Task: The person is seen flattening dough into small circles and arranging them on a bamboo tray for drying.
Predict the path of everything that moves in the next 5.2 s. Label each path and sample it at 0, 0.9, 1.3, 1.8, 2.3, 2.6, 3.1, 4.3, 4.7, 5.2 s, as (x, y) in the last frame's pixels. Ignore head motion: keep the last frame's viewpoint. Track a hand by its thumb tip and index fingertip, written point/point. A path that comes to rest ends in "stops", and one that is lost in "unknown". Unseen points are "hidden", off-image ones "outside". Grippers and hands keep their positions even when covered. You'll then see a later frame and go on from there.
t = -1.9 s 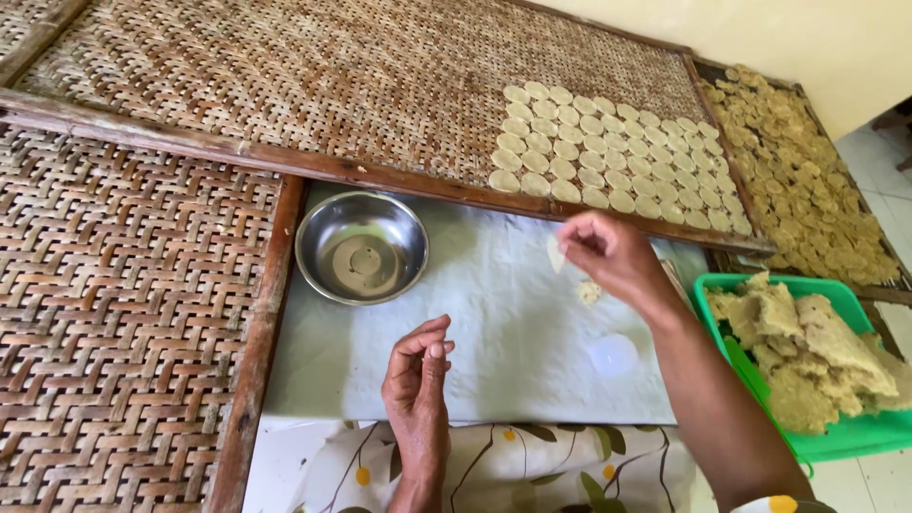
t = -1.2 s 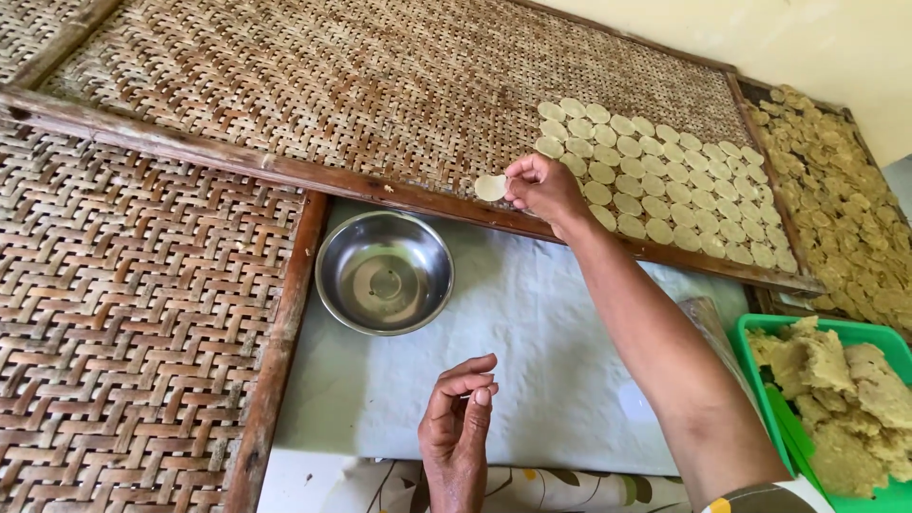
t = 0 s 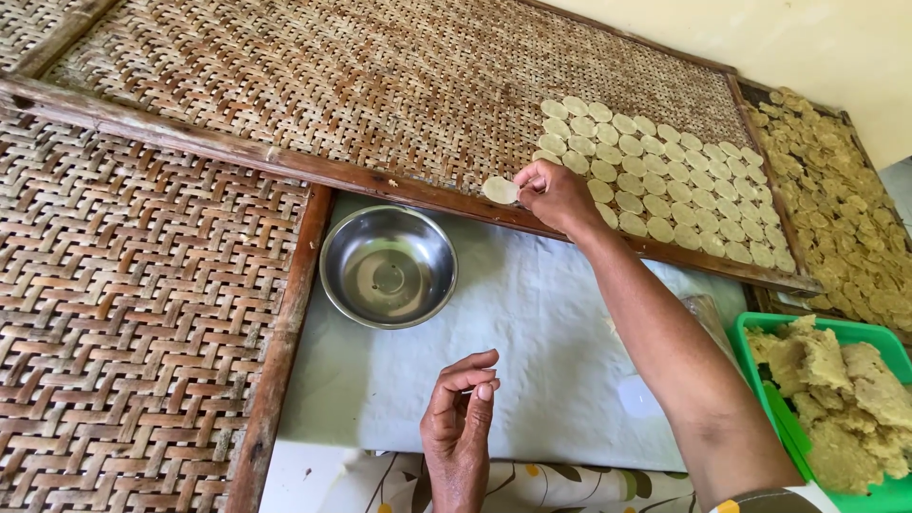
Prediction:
right hand: (520, 196)/(520, 184) (537, 189)/(524, 186) (529, 194)/(514, 187) (513, 176)/(510, 167) (531, 183)/(520, 181) (533, 183)/(521, 184) (535, 187)/(526, 184) (518, 187)/(512, 178) (513, 181)/(506, 173) (524, 186)/(517, 177)

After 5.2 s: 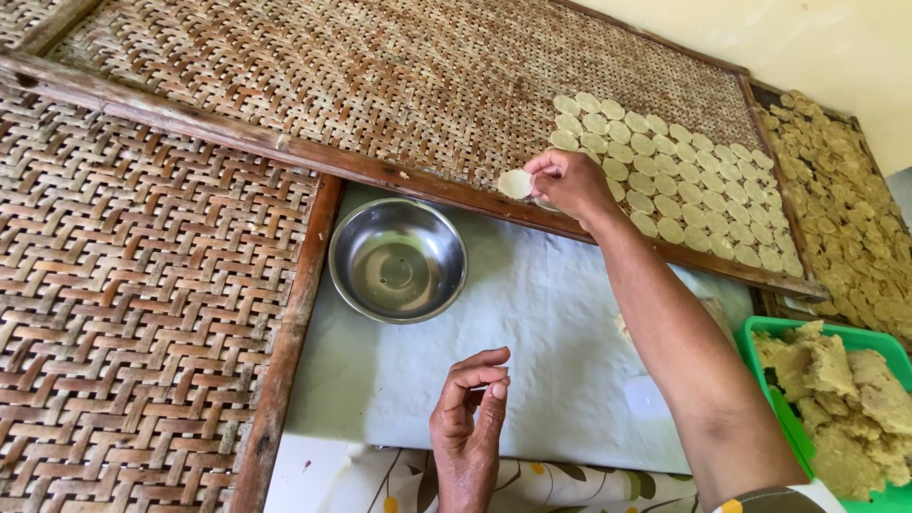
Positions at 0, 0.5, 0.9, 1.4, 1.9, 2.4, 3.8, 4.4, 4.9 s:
green plastic spatula: (792, 423) (792, 423) (792, 423) (792, 423) (792, 423) (792, 423) (876, 486) (832, 456) (823, 448)
small dough scrap: (621, 326) (621, 326) (621, 326) (621, 326) (580, 351) stops
left hand: (502, 383)/(504, 374) (503, 382)/(506, 375) (508, 383)/(510, 374) (527, 394)/(530, 385) (541, 395)/(542, 382) (568, 391)/(568, 377) (573, 379)/(574, 368) (578, 395)/(582, 386) (582, 406)/(589, 400)
right hand: (534, 182)/(527, 172) (542, 181)/(530, 175) (555, 184)/(544, 174) (641, 297)/(631, 288) (588, 349)/(586, 330) (724, 400)/(723, 375) outside (856, 482)/(858, 495) (843, 467)/(846, 491)

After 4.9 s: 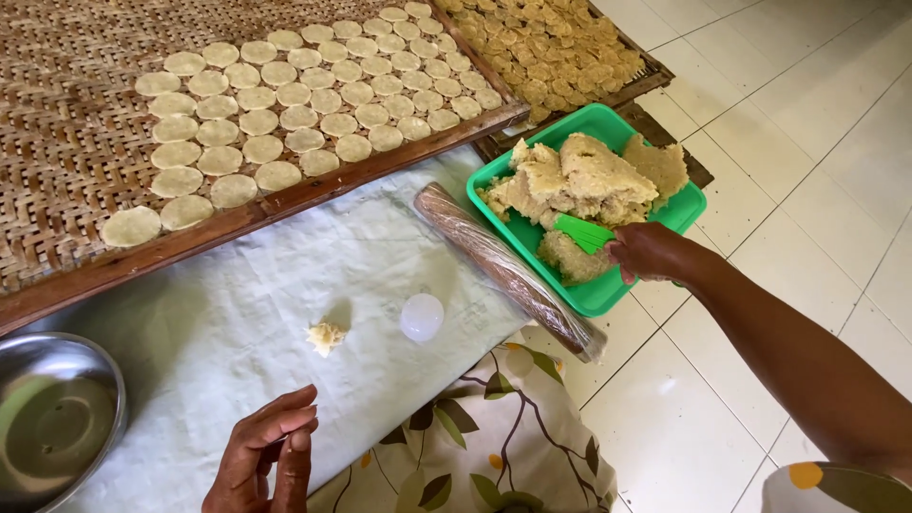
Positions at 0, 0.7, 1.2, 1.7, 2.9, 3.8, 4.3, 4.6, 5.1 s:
green plastic spatula: (596, 238) (600, 240) (606, 259) (609, 265) (615, 280) (587, 261) (346, 329) (343, 340) (343, 338)
palm-sized chunk of dough: hidden hidden (561, 260) (566, 261) (570, 279) (551, 255) (318, 353) stops
left hand: (300, 428)/(307, 415) (292, 422)/(295, 405) (291, 425)/(296, 411) (292, 427)/(295, 410) (299, 426)/(301, 409) (258, 442)/(258, 423) (232, 469)/(234, 450) (241, 467)/(244, 445) (298, 455)/(292, 415)
right hand: (606, 248)/(619, 264) (611, 255)/(626, 254) (617, 271)/(632, 283) (611, 271)/(629, 290) (618, 282)/(639, 301) (562, 255)/(567, 266) (321, 348)/(358, 335) (341, 338)/(340, 328) (343, 329)/(324, 316)

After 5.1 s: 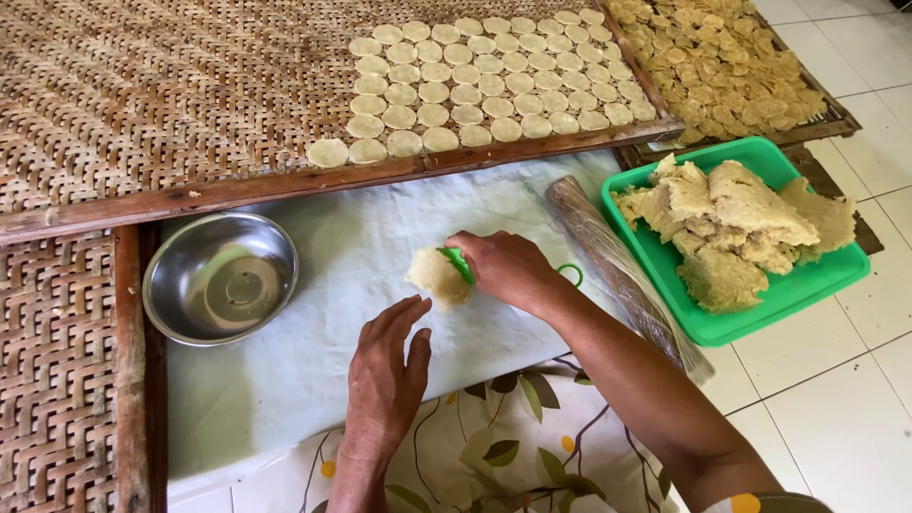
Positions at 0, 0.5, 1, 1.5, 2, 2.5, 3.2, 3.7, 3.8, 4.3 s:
green plastic spatula: (462, 265) (566, 210) (667, 237) (688, 250) stops
plastic-wrapped wooden rolling pin: (624, 276) (624, 276) (624, 276) (624, 276) (624, 276) (600, 254) (513, 270) (418, 306) (420, 316) (423, 322)
small white plastic round cutter: (530, 284) (530, 284) (530, 284) (530, 284) (511, 261) (524, 178) stops
palm-sized chunk of dough: (439, 275) (404, 295) (417, 299) (420, 290) stops
left hand: (420, 331)/(422, 301) (436, 338)/(426, 299) (414, 329)/(399, 287) (411, 316)/(393, 260) (382, 318)/(369, 272) (366, 324)/(364, 275) (347, 333)/(360, 287) (377, 277)/(364, 223) (382, 285)/(365, 230) (400, 320)/(362, 285)
right hand: (466, 256)/(453, 242) (579, 215)/(562, 178) (684, 239)/(680, 208) (633, 245)/(626, 227) (517, 272)/(507, 239) (602, 298)/(612, 247) (547, 333)/(554, 264) (432, 325)/(422, 271) (427, 306)/(420, 263) (437, 310)/(437, 257)

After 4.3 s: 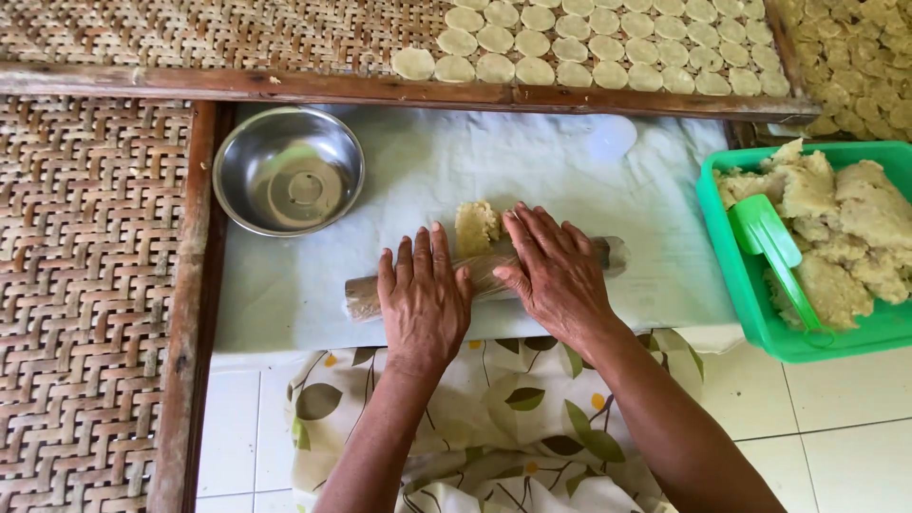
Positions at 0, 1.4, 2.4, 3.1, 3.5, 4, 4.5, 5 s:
plastic-wrapped wooden rolling pin: (484, 276) (462, 265) (539, 289) (512, 242) (526, 259) (519, 253) (526, 276) (553, 306)
left hand: (460, 269)/(431, 225) (469, 274)/(451, 229) (471, 256)/(456, 203) (468, 251)/(444, 206) (473, 266)/(448, 215) (472, 256)/(447, 212) (484, 308)/(458, 255) (473, 319)/(474, 253)
right hand: (499, 268)/(511, 215) (508, 257)/(517, 212) (516, 310)/(520, 250) (525, 236)/(518, 208) (532, 249)/(530, 206) (532, 235)/(524, 199) (539, 278)/(542, 228) (552, 316)/(547, 255)

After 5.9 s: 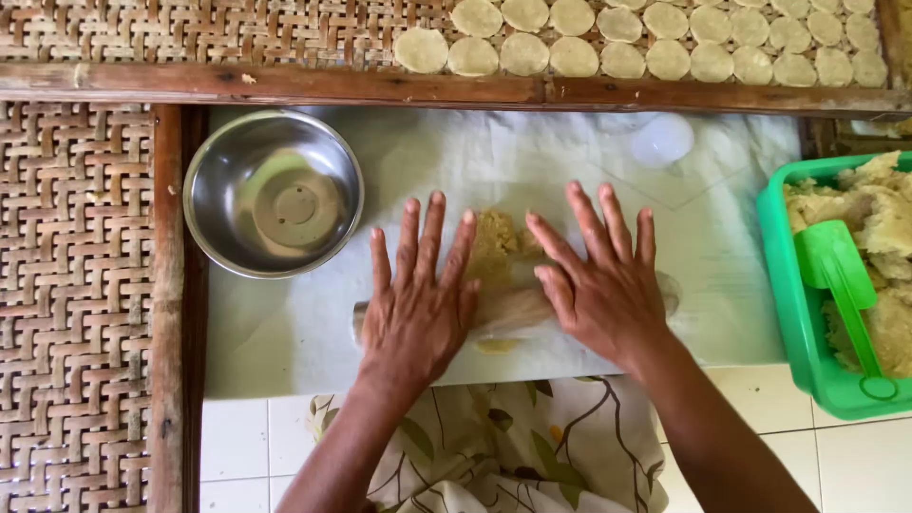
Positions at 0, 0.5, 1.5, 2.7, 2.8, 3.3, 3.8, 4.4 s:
plastic-wrapped wooden rolling pin: (513, 309) (513, 307) (483, 291) (482, 284) (475, 283) (470, 290) (494, 284) (493, 276)
palm-sized chunk of dough: (493, 259) (493, 259) (492, 330) (491, 336) (491, 336) (488, 317) (494, 298) (494, 298)
left hand: (474, 287)/(464, 216) (471, 292)/(450, 227) (432, 345)/(387, 268) (431, 344)/(382, 264) (430, 344)/(381, 264) (430, 343)/(389, 264) (461, 312)/(438, 238) (469, 309)/(446, 235)
right hand: (541, 272)/(531, 220) (546, 272)/(537, 218) (505, 390)/(504, 373) (547, 261)/(544, 239) (544, 270)/(545, 240) (532, 330)/(517, 293) (517, 252)/(512, 217) (524, 311)/(520, 237)

